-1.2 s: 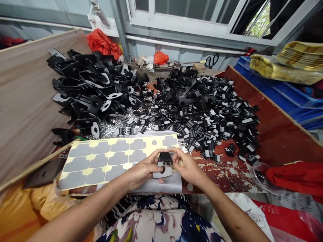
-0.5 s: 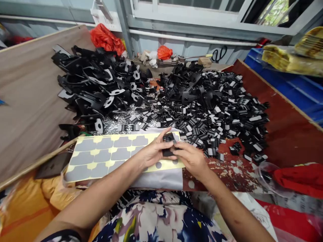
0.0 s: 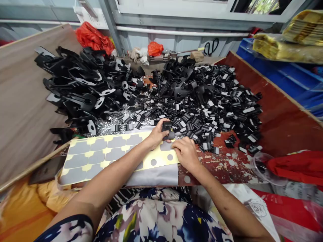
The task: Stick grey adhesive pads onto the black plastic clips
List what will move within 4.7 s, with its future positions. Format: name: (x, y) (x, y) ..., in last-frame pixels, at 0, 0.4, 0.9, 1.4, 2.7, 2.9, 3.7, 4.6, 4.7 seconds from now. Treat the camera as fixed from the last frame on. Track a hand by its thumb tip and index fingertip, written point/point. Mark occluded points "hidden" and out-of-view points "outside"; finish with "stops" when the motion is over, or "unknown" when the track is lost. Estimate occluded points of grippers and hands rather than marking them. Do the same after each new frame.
black plastic clip: (168, 130) (166, 137) (166, 143) (166, 142) (85, 71) (148, 131) (146, 132) (122, 104) (122, 104)
black plastic clip: hidden hidden hidden hidden hidden (201, 97) (138, 163) (164, 161) (165, 159)
grey adhesive pad: (167, 146) (173, 147) (167, 147) (166, 149) (152, 135) (149, 133) (147, 134) (122, 104) (122, 104)
left hand: (173, 133)/(171, 122) (168, 131)/(170, 126) (162, 132)/(168, 131) (171, 144)/(167, 133) (94, 84)/(90, 71) (135, 131)/(135, 123) (145, 163)/(146, 152) (163, 162)/(174, 149) (166, 159)/(177, 147)
right hand: (174, 150)/(171, 152) (182, 146)/(181, 142) (175, 144)/(175, 142) (173, 147)/(172, 140) (202, 93)/(202, 96) (203, 99)/(200, 100) (151, 124)/(143, 122) (175, 139)/(171, 139) (175, 139)/(171, 139)

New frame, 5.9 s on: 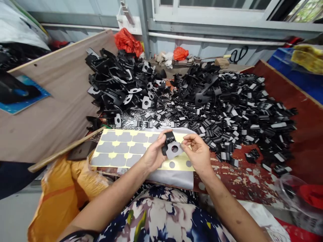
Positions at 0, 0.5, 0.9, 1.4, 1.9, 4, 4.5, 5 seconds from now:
black plastic clip: (170, 143) (170, 144) (169, 144) (169, 143) (167, 143) (174, 157) (169, 142) hidden
grey adhesive pad: (174, 150) (170, 149) (170, 149) (170, 148) (169, 149) (174, 162) (167, 147) hidden
red cloth: (312, 196) (312, 196) (312, 196) (312, 196) (312, 196) outside outside outside
left hand: (167, 135)/(170, 131) (166, 135)/(170, 132) (166, 136)/(170, 132) (173, 145)/(169, 132) (171, 144)/(168, 132) (179, 161)/(177, 143) (160, 112)/(150, 93) (162, 155)/(169, 148)
right hand: (181, 144)/(183, 139) (178, 142)/(180, 140) (178, 143)/(179, 141) (178, 144)/(180, 140) (176, 144)/(178, 140) outside unknown

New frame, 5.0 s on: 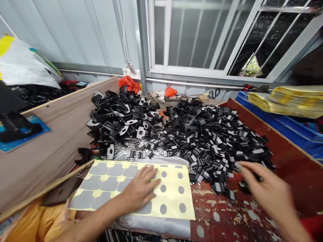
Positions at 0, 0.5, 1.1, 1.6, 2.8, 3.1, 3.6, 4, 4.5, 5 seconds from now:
yellow backing sheet of grey pads: (134, 188) (148, 187) stops
black plastic clip: hidden hidden (164, 174) (163, 177) (165, 183) (163, 184) (161, 191) (143, 163) (123, 132) (123, 132)
black plastic clip: hidden hidden hidden hidden hidden hidden hidden hidden (156, 182) (146, 174)
grey adhesive pad: (145, 214) (145, 214) (145, 214) (169, 202) (163, 193) (163, 196) (161, 196) (141, 163) (123, 132) (123, 132)
left hand: (154, 191)/(162, 181) (170, 190)/(174, 177) (166, 179)/(165, 166) (167, 176)/(166, 168) (166, 188)/(164, 172) (169, 187)/(162, 175) (161, 192)/(165, 171) (152, 163)/(153, 153) (154, 181)/(160, 167) (149, 173)/(147, 162)
right hand: (240, 167)/(238, 166) (166, 128)/(166, 130) (171, 210)/(162, 208) (181, 196)/(182, 194) (173, 189)/(173, 186) (172, 194)/(169, 189) (180, 181)/(175, 179) (197, 127)/(194, 122) (166, 184)/(156, 186) (168, 195)/(165, 195)

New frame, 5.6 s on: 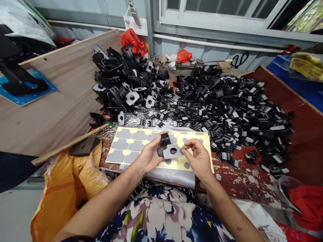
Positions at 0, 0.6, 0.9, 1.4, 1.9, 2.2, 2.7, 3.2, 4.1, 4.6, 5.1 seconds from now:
black plastic clip: (165, 145) (167, 148) (168, 149) (166, 150) (164, 117) hidden hidden hidden hidden hidden hidden
black plastic clip: hidden hidden hidden hidden hidden hidden (166, 137) (155, 135) (167, 143) (165, 142) (163, 144)
grey adhesive pad: (173, 151) (168, 153) (168, 154) (168, 159) (164, 120) hidden hidden hidden hidden hidden hidden
grey adhesive pad: (170, 139) (170, 139) (170, 139) (170, 139) (170, 139) (170, 139) (169, 140) (169, 140) (168, 147) (167, 148) (167, 150)
left hand: (162, 135)/(167, 133) (163, 138)/(170, 135) (164, 139)/(170, 136) (174, 151)/(166, 141) (165, 121)/(160, 103) (177, 132)/(179, 127) (169, 130)/(164, 121) (158, 134)/(156, 127) (164, 133)/(168, 131) (172, 142)/(167, 133) (172, 143)/(164, 135)
right hand: (181, 149)/(185, 145) (178, 150)/(179, 147) (177, 151)/(179, 148) (175, 156)/(172, 152) (198, 138)/(194, 138) (216, 97)/(214, 93) (178, 140)/(179, 137) (177, 147)/(173, 148) (176, 144)/(177, 140) (175, 145)/(174, 142) (172, 148)/(174, 138)

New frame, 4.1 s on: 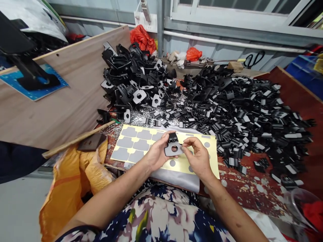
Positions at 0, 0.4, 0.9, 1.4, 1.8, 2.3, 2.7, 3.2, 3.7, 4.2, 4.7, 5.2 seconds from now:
black plastic clip: (173, 145) (172, 144) (169, 145) (159, 78) hidden hidden hidden hidden hidden hidden hidden hidden
black plastic clip: hidden hidden hidden hidden (260, 99) (172, 136) (176, 143) (177, 149) (174, 147) (178, 150) stops
grey adhesive pad: (174, 149) (173, 150) (173, 152) (161, 78) hidden hidden hidden hidden hidden hidden hidden hidden
grey adhesive pad: (155, 161) (155, 161) (155, 161) (155, 161) (155, 161) (155, 161) (167, 158) (182, 155) (183, 157) (178, 156) (178, 157) (179, 159)
left hand: (171, 134)/(175, 132) (178, 144)/(173, 134) (178, 145)/(170, 136) (156, 96)/(154, 84) (195, 148)/(192, 141) (179, 137)/(176, 128) (181, 145)/(179, 134) (176, 139)/(182, 138) (173, 136)/(179, 137) (174, 139)/(183, 139) (183, 151)/(182, 140) (184, 155)/(180, 139)
right hand: (183, 146)/(183, 143) (181, 148)/(180, 144) (178, 150)/(180, 140) (229, 119)/(225, 117) (255, 101)/(253, 97) (185, 165)/(179, 159) (184, 184)/(180, 178) (190, 154)/(191, 147) (191, 156)/(193, 151) (187, 155)/(188, 151) (186, 156)/(186, 152) (186, 156)/(186, 149)

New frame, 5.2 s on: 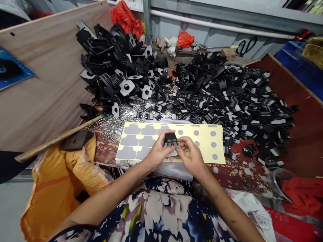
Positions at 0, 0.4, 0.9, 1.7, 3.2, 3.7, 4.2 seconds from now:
black plastic clip: (171, 143) (172, 144) (159, 144) hidden hidden hidden hidden
black plastic clip: hidden hidden hidden hidden (166, 137) (165, 137) (167, 145)
grey adhesive pad: (172, 151) (173, 150) (160, 150) hidden hidden hidden hidden
grey adhesive pad: (174, 128) (174, 128) (174, 128) (174, 128) (161, 140) (160, 142) (158, 146)
left hand: (177, 147)/(173, 131) (175, 144)/(174, 140) (166, 143)/(164, 140) (169, 132)/(169, 130) (162, 126)/(168, 125) (171, 138)/(166, 127) (168, 150)/(173, 137)
right hand: (179, 147)/(179, 140) (182, 145)/(180, 144) (187, 151)/(184, 150) (198, 86)/(196, 89) (175, 140)/(175, 135) (172, 142)/(170, 136) (169, 149)/(165, 137)

